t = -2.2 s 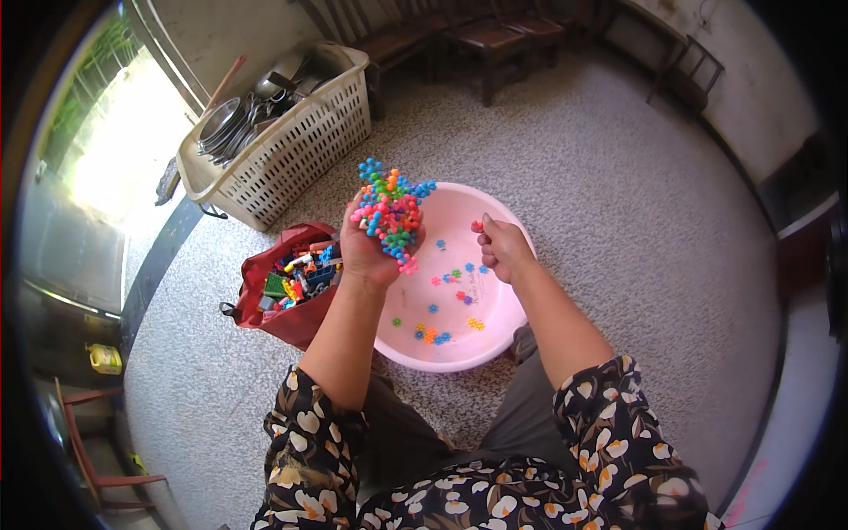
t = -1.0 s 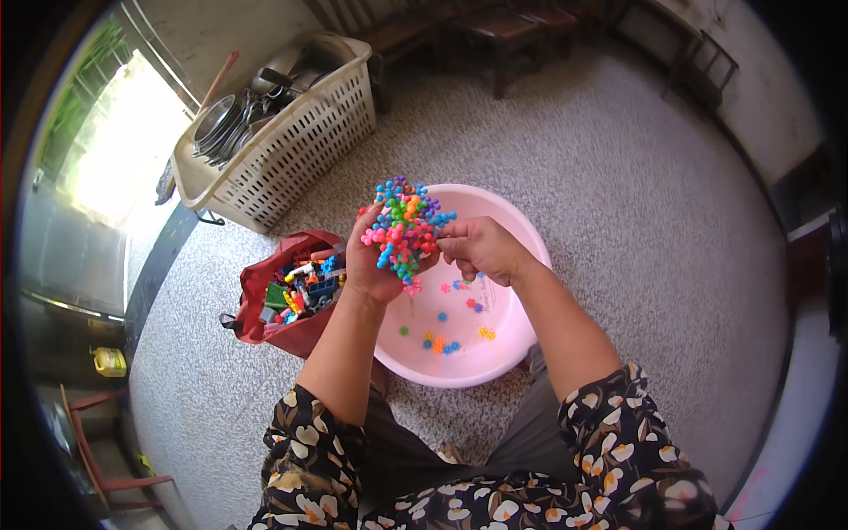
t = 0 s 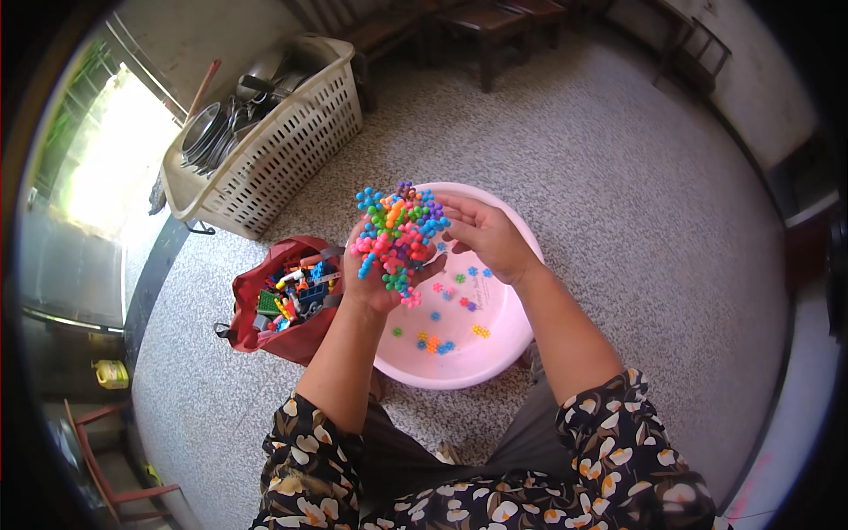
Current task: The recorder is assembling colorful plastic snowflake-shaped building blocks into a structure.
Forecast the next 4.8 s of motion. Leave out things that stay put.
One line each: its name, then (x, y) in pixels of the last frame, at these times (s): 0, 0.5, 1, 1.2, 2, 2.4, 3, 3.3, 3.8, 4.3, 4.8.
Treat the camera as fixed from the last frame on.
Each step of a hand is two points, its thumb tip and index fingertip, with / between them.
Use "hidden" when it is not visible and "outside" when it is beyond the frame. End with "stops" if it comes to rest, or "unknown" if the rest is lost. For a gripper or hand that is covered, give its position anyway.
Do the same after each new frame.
multicolored snowflake block structure: (400, 238) (392, 243) (411, 246) (405, 246) (395, 241) (389, 241) (381, 241) (393, 243) (385, 245) (397, 247) (395, 250)
purple snowflake block: (436, 209) (435, 212) (442, 216) (457, 215) hidden hidden hidden hidden hidden hidden hidden
blue snowflake block: (436, 224) (429, 229) (455, 244) (448, 238) (438, 224) (449, 210) (449, 218) (450, 236) (443, 232) stops
right hand: (448, 225)/(437, 207) (439, 221)/(430, 210) (449, 220)/(443, 215) (463, 212)/(449, 207) (446, 222)/(433, 217) (455, 212)/(450, 204) (445, 226)/(446, 214) (442, 241)/(446, 233) (459, 217)/(445, 217) (442, 238)/(441, 238) (450, 227)/(446, 235)

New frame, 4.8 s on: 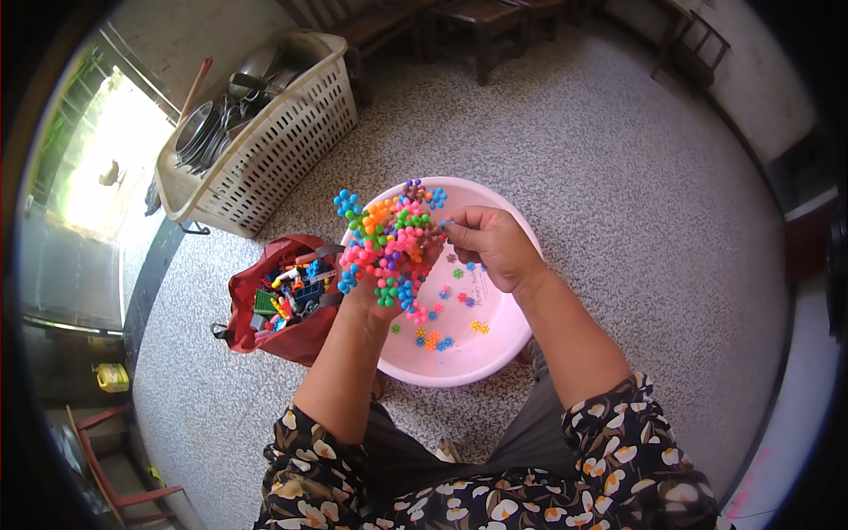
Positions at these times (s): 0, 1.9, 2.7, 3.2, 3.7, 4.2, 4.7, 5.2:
multicolored snowflake block structure: (391, 248) (427, 253) (400, 265) (409, 269) (414, 264) (421, 274) (420, 273) (403, 281)
purple, orange and blue block clump: hidden hidden (428, 194) (437, 198) (439, 193) (447, 205) (443, 201) (462, 192)
left hand: (381, 217)/(415, 211) (418, 231)/(432, 230) (376, 239)/(431, 222) (389, 241)/(438, 228) (401, 238)/(446, 226) (416, 249)/(444, 229) (420, 249)/(442, 224) (393, 255)/(423, 209)
right hand: (447, 224)/(444, 232) (452, 198)/(445, 202) (444, 204)/(429, 213) (442, 205)/(423, 213) (456, 197)/(440, 207) (470, 197)/(459, 194) (459, 206)/(455, 201) (480, 190)/(467, 199)

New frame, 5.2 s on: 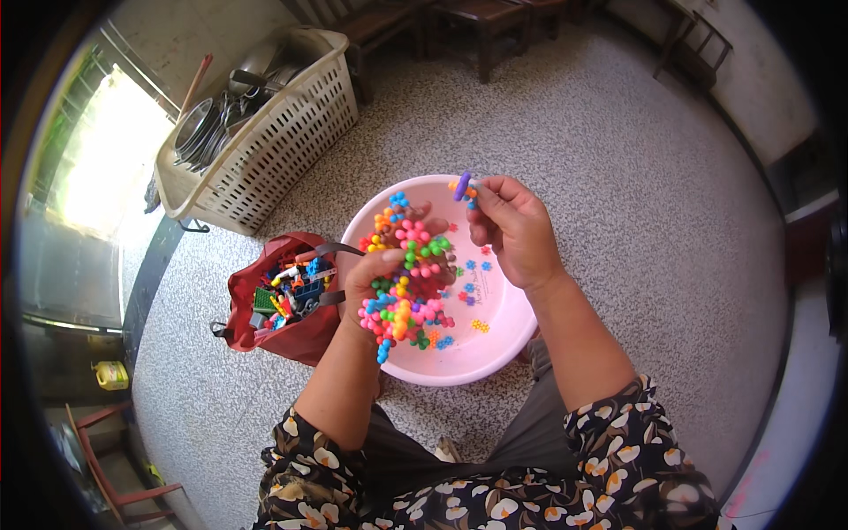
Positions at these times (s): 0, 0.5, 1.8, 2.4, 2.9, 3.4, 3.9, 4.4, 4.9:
multicolored snowflake block structure: (405, 281) (408, 282) (419, 282) (437, 284) (438, 283) (438, 286) (412, 290) (415, 294) (426, 291)
purple, orange and blue block clump: (465, 191) (450, 222) hidden hidden hidden hidden hidden hidden hidden
blue snowflake block: (399, 203) (416, 208) (422, 205) (428, 211) (435, 214) (444, 213) (459, 210) (437, 233) (446, 223)
orange snowflake block: hidden hidden hidden (414, 226) (421, 227) (430, 228) (394, 221) (408, 229) (418, 219)
pink snowflake block: hidden hidden hidden hidden hidden hidden (427, 240) (437, 253) (451, 242)
left hand: (395, 255)/(425, 208) (396, 254)/(441, 225) (413, 255)/(440, 230) (433, 254)/(439, 223) (439, 251)/(440, 222) (454, 258)/(459, 243) (415, 256)/(434, 229) (422, 267)/(441, 244) (434, 251)/(449, 240)
right hand: (483, 189)/(470, 199) (454, 217)/(449, 223) (455, 207)/(445, 219) (463, 196)/(446, 204) (453, 223)/(446, 217) (462, 212)/(470, 209) (479, 199)/(476, 212) (453, 235)/(452, 232) (459, 218)/(459, 214)

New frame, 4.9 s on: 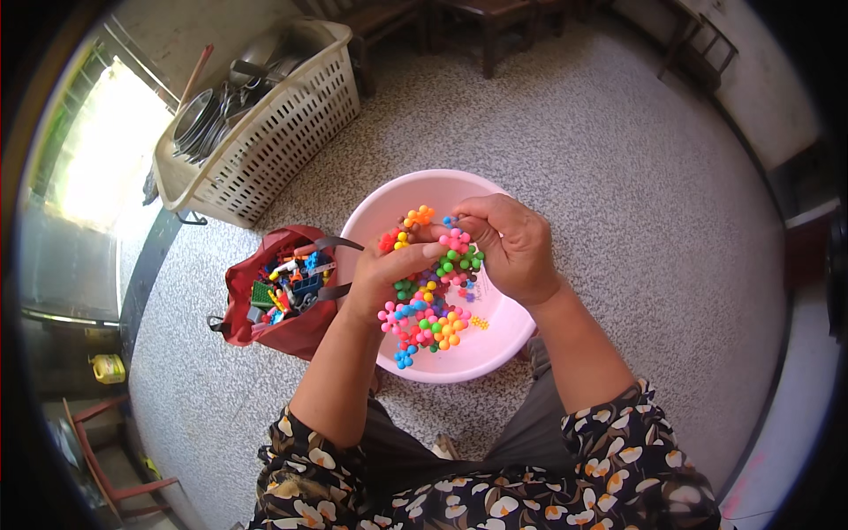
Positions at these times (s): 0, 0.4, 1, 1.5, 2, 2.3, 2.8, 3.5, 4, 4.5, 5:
multicolored snowflake block structure: (428, 290) (422, 296) (438, 306) (432, 307) (425, 305) (423, 306) (405, 304) (431, 327) (422, 295) (425, 280) (429, 279)
blue snowflake block: (449, 220) (432, 222) hidden hidden hidden hidden hidden hidden hidden hidden hidden
orange snowflake block: (420, 216) (416, 232) (446, 251) (448, 235) (463, 232) (459, 228) (491, 200) (503, 187) hidden hidden hidden
pink snowflake block: (454, 240) (452, 260) (464, 268) (474, 274) (459, 267) (454, 266) (433, 262) (468, 281) (442, 239) (446, 228) (451, 227)
left hand: (437, 249)/(452, 237) (436, 268)/(446, 243) (456, 286)/(457, 268) (456, 280)/(469, 264) (441, 268)/(454, 221) (433, 265)/(450, 238) (415, 266)/(435, 232) (440, 289)/(461, 260) (423, 244)/(439, 232) (411, 214)/(448, 214) (430, 237)/(442, 233)
right hand: (462, 215)/(462, 211) (491, 188)/(486, 188) (454, 256)/(442, 246) (461, 233)/(457, 225) (475, 221)/(474, 229) (467, 220)/(462, 231) (505, 184)/(490, 199) (508, 178)/(496, 184) (451, 226)/(440, 217) (455, 225)/(448, 231) (457, 221)/(452, 231)

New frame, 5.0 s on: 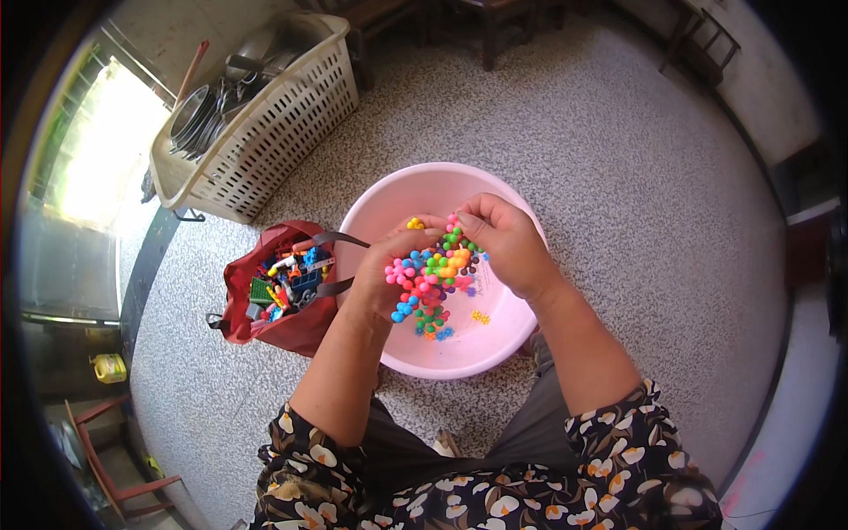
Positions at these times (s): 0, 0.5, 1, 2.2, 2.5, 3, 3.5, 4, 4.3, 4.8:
multicolored snowflake block structure: (431, 276) (404, 279) (398, 282) (426, 308) (420, 305) (414, 339) (428, 298) (407, 308) (409, 313) (370, 274)
pink snowflake block: (453, 221) (497, 221) hidden hidden hidden hidden hidden hidden hidden hidden
green snowflake block: hidden (453, 240) (451, 233) (453, 240) (457, 238) (463, 250) (481, 234) hidden hidden hidden
red snowflake block: hidden hidden hidden hidden hidden (462, 305) (440, 226) (448, 244) (475, 223) hidden
left hand: (431, 233)/(444, 227) (395, 238)/(432, 218) (385, 243)/(443, 202) (438, 248)/(446, 245) (443, 245)/(450, 248) (456, 291)/(462, 291) (426, 233)/(441, 239) (434, 256)/(444, 255) (436, 263)/(443, 262) (371, 213)/(401, 215)
right hand: (459, 216)/(454, 226) (491, 191)/(480, 196) (451, 236)/(439, 231) (462, 234)/(447, 227) (466, 225)/(451, 224) (471, 228)/(457, 229) (449, 230)/(441, 220) (456, 236)/(450, 234) (472, 231)/(470, 229) (441, 219)/(441, 239)

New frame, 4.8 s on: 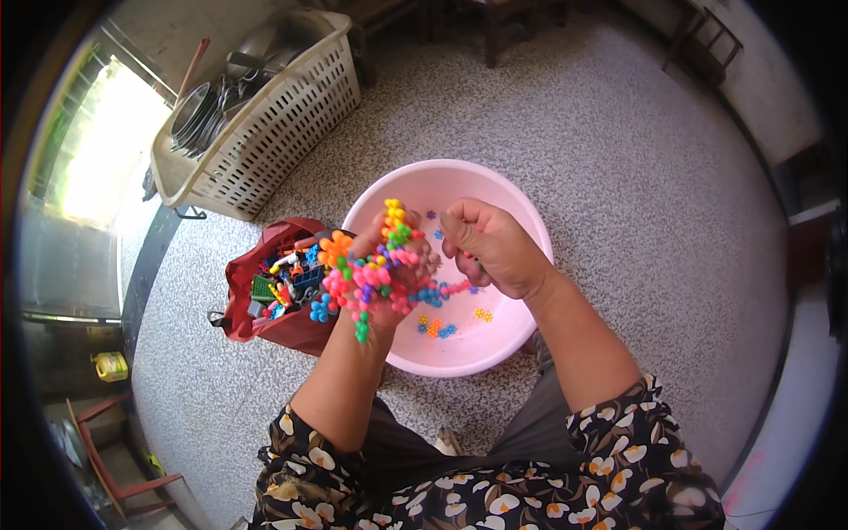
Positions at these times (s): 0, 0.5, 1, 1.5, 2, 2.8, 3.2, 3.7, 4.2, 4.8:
multicolored snowflake block structure: (374, 272) (370, 251) (372, 261) (400, 282) (411, 304) (399, 307) (407, 315) (404, 312) (413, 308) (400, 304)
pink, blue and red block chain: (443, 291) (438, 239) (453, 238) (484, 257) (493, 269) (508, 249) (490, 269) (494, 255) (478, 265) (520, 240)
blue snowflake block: hidden hidden (387, 222) (423, 243) (457, 255) (443, 220) (452, 232) (463, 206) hidden hidden
orange snowflake block: hidden hidden hidden (409, 228) (438, 245) (430, 235) (431, 234) (433, 233) (441, 229) (496, 184)
left hand: (375, 210)/(405, 212) (362, 203)/(386, 195) (353, 206)/(378, 192) (380, 211)/(419, 210) (424, 228)/(446, 232) (407, 230)/(431, 219) (434, 243)/(446, 230) (418, 239)/(431, 222) (418, 230)/(444, 235) (416, 235)/(433, 234)
right hand: (446, 216)/(446, 236) (424, 238)/(425, 237) (454, 223)/(454, 222) (466, 231)/(454, 220) (464, 243)/(461, 241) (485, 207)/(469, 206) (462, 235)/(459, 240) (472, 205)/(465, 215) (453, 235)/(443, 223) (496, 196)/(490, 200)

